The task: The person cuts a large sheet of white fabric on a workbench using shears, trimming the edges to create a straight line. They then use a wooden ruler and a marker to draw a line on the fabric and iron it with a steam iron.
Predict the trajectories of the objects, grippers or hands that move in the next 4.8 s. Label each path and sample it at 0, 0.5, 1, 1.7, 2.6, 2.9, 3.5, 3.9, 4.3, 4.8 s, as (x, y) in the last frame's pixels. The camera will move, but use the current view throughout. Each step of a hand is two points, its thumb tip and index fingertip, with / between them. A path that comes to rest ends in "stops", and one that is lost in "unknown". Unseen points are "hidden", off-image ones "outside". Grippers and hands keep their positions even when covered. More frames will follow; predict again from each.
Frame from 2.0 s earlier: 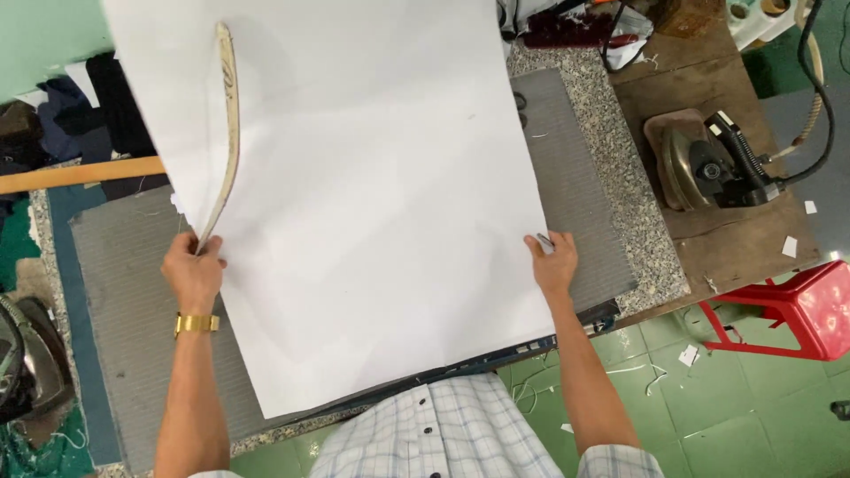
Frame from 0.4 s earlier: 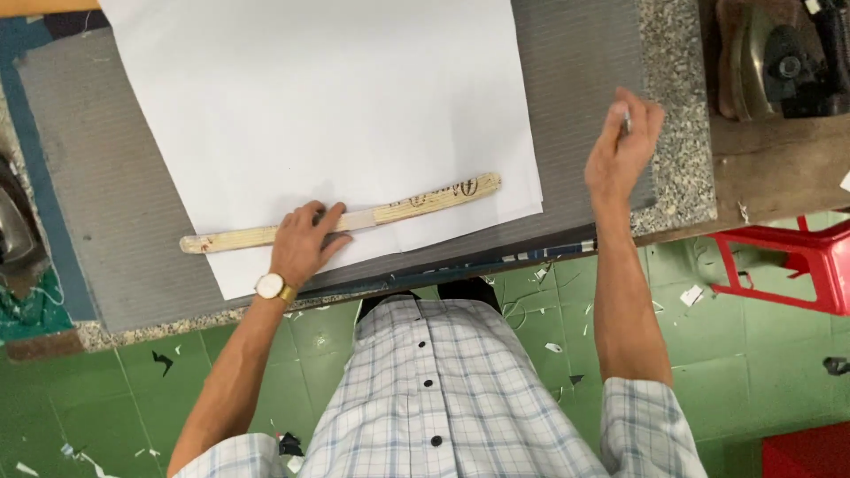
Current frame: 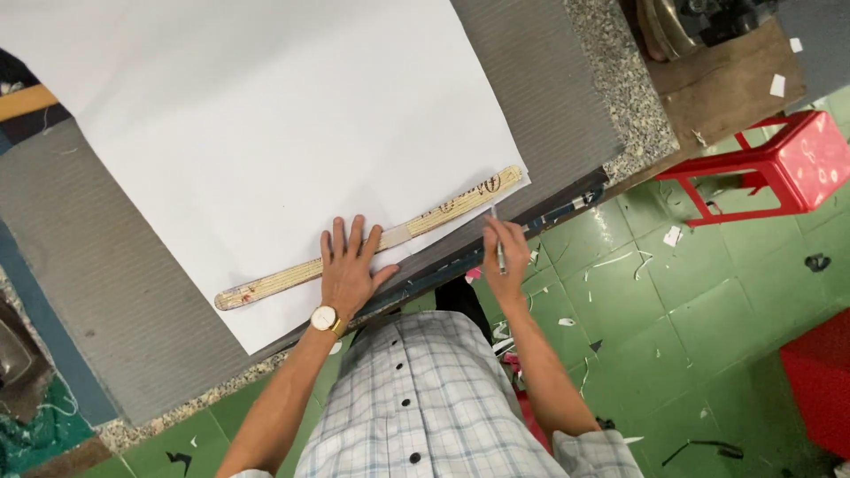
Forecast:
large white fabric sheet: (266, 106) (266, 106) (261, 89) (276, 76) stops
curved wooden ruler: (376, 243) (370, 246) (379, 242) (374, 242) (362, 251) (372, 252) (218, 200) (234, 198) stops
silver marker pen: (498, 243) (487, 202) (489, 149) (477, 174) (440, 228) (434, 241) (538, 115) (516, 87) stops
left hand: (398, 265)/(379, 225) (390, 270)/(374, 232) (362, 262)/(340, 229) (345, 295)/(321, 260) (258, 309)/(239, 286) (301, 291)/(289, 266) (173, 273)/(149, 269) (379, 243)/(341, 244) (414, 214)/(373, 218) (342, 250)/(299, 269)
right hand: (491, 228)/(487, 215) (474, 195)/(486, 171) (464, 153)/(480, 117) (452, 172)/(459, 144) (416, 248)/(416, 213) (415, 249)/(405, 228) (539, 121)/(531, 95) (506, 20)/outside outside outside

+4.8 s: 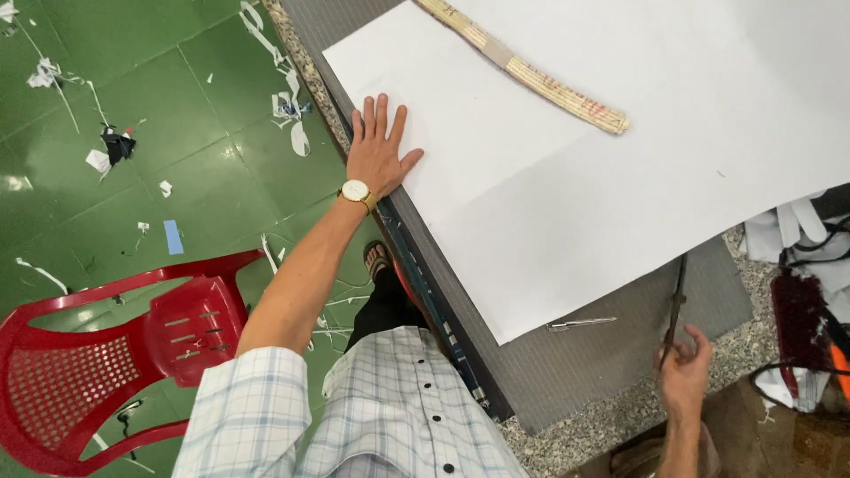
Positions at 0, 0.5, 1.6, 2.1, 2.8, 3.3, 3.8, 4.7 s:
large white fabric sheet: (618, 113) (618, 113) (541, 199) (545, 184) (583, 108) stops
dark metal tailor's shears: (675, 312) (545, 354) (655, 364) (665, 336) (586, 374) (580, 329) (684, 343) (678, 327)
left hand: (423, 150)/(405, 104) (482, 236)/(479, 191) (508, 328)/(510, 320) (519, 345)/(525, 337) (467, 286)/(456, 253) (465, 253)/(452, 211) (417, 150)/(406, 111) (427, 138)/(453, 106)
right hand: (666, 346)/(685, 328) (552, 403)/(559, 365) (614, 384)/(631, 380) (622, 354)/(650, 357) (583, 418)/(583, 385) (569, 367)/(583, 340) (644, 353)/(654, 362) (437, 147)/(482, 138)

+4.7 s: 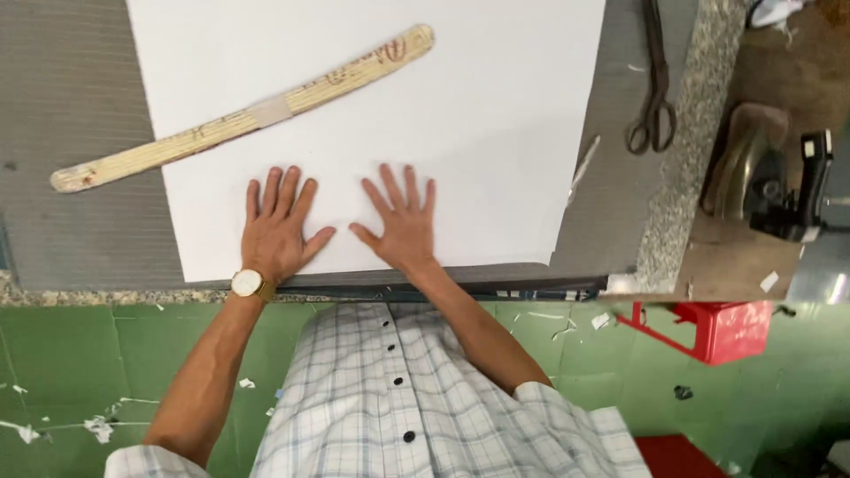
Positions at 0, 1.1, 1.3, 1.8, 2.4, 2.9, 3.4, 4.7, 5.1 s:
left hand: (333, 236)/(312, 186) (311, 241)/(283, 193) (332, 233)/(306, 187) (418, 194)/(429, 153) (299, 213)/(279, 163) (436, 243)/(436, 204) (493, 242)/(495, 195) (494, 247)/(496, 195) (506, 249)/(516, 199)
right hand: (348, 231)/(362, 184) (508, 193)/(540, 155) (516, 189)/(544, 153) (406, 182)/(409, 145) (516, 153)/(553, 120) (520, 152)/(560, 115) (552, 176)/(583, 140) (551, 209)/(574, 168) (550, 206)/(572, 166)

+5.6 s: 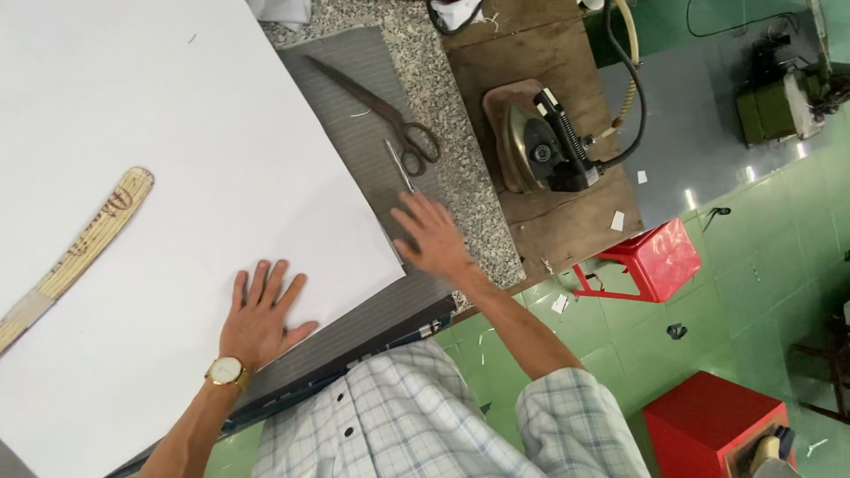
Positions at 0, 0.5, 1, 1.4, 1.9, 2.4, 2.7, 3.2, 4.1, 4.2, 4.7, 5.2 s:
steam iron with black handle: (547, 149) (544, 151) (523, 222) (372, 284) (384, 225) (382, 219) (404, 249) (382, 231) (343, 159) (355, 189) (400, 252) (435, 312)
right hand: (396, 236)/(393, 205) (534, 135)/(554, 129) (509, 207)/(524, 172) (361, 277)/(372, 240) (379, 212)/(381, 183) (381, 206)/(383, 178) (404, 242)/(406, 219) (377, 220)/(378, 196) (332, 133)/(340, 99) (350, 172)/(360, 138) (403, 249)/(410, 225) (440, 316)/(448, 289)

